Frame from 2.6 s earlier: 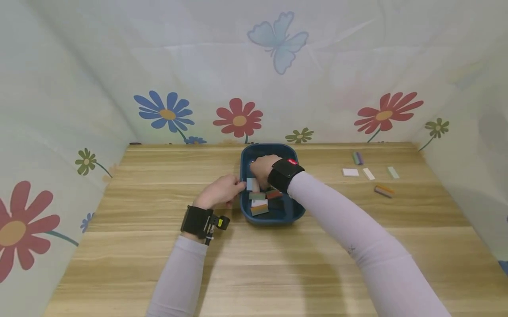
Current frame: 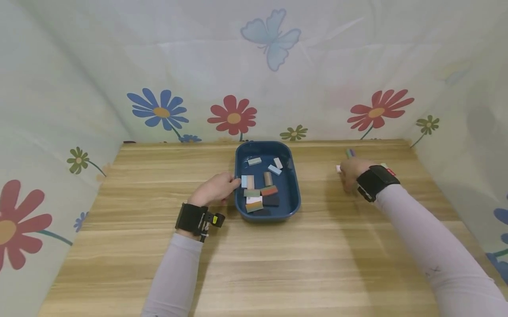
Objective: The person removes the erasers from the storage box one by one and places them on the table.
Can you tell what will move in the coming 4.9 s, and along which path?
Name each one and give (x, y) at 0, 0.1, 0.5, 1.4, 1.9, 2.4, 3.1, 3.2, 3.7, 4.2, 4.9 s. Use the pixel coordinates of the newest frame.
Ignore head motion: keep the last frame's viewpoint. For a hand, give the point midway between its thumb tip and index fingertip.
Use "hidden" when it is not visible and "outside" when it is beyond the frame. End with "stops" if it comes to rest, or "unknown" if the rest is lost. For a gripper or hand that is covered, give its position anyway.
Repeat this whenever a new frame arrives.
red-topped eraser: (269, 190) (269, 190) (269, 190) (269, 190) hidden hidden hidden hidden hidden hidden (399, 177)
right hand: (348, 184) (348, 183) (346, 182) (273, 172) (268, 189) (266, 190) (267, 188) (267, 185) (300, 154) (353, 156) (394, 172)

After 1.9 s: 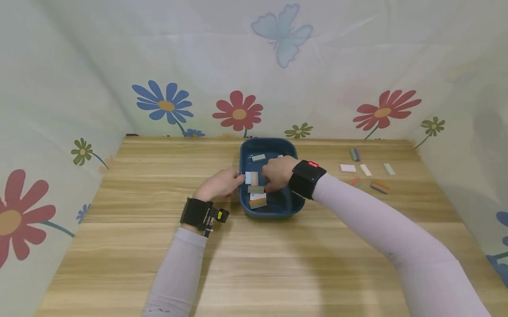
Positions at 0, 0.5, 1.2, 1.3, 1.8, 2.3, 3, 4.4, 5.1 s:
right hand: (273, 187) (271, 187) (271, 186) (271, 183) (306, 152) (358, 155) (397, 173) unknown

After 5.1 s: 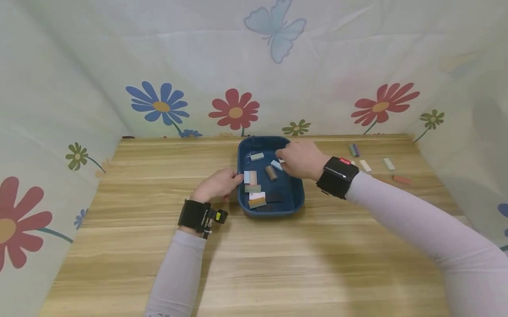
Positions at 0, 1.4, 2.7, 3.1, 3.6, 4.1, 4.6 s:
right hand: (285, 162) (258, 202) (311, 148) (325, 148) (333, 150) (333, 153) (331, 141)

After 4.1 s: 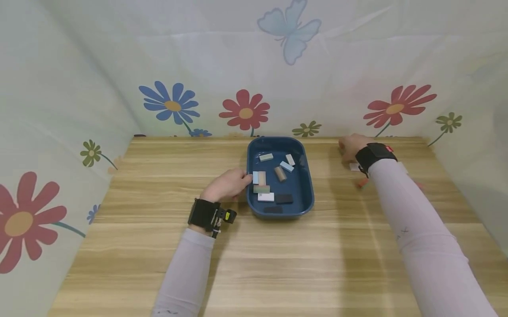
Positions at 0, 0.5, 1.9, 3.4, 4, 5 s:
right hand: (344, 155) (342, 143) (283, 176) (285, 170) (341, 165) (350, 180)

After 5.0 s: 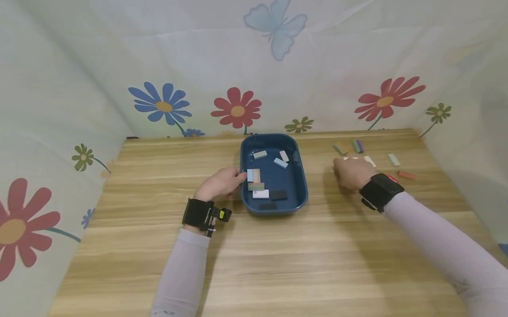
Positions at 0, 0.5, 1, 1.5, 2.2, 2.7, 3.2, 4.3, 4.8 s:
left hand: (249, 180) (248, 181) (248, 180) (248, 181) (248, 177) (274, 168) (290, 190) (292, 190) (291, 174)
right hand: (342, 174) (332, 161) (308, 164) (306, 173) stops

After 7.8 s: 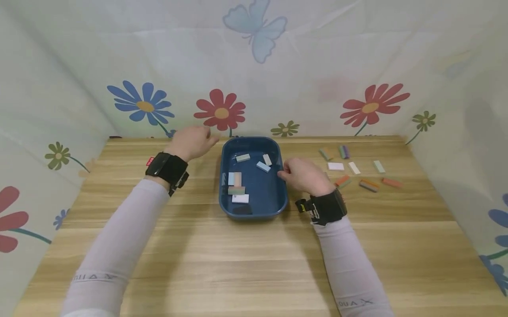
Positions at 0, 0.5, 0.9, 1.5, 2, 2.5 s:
light blue eraser: (263, 166) (263, 166) hidden hidden hidden (237, 154)
left hand: (218, 143) (261, 163) (270, 166) (270, 169) (268, 166) (242, 158)

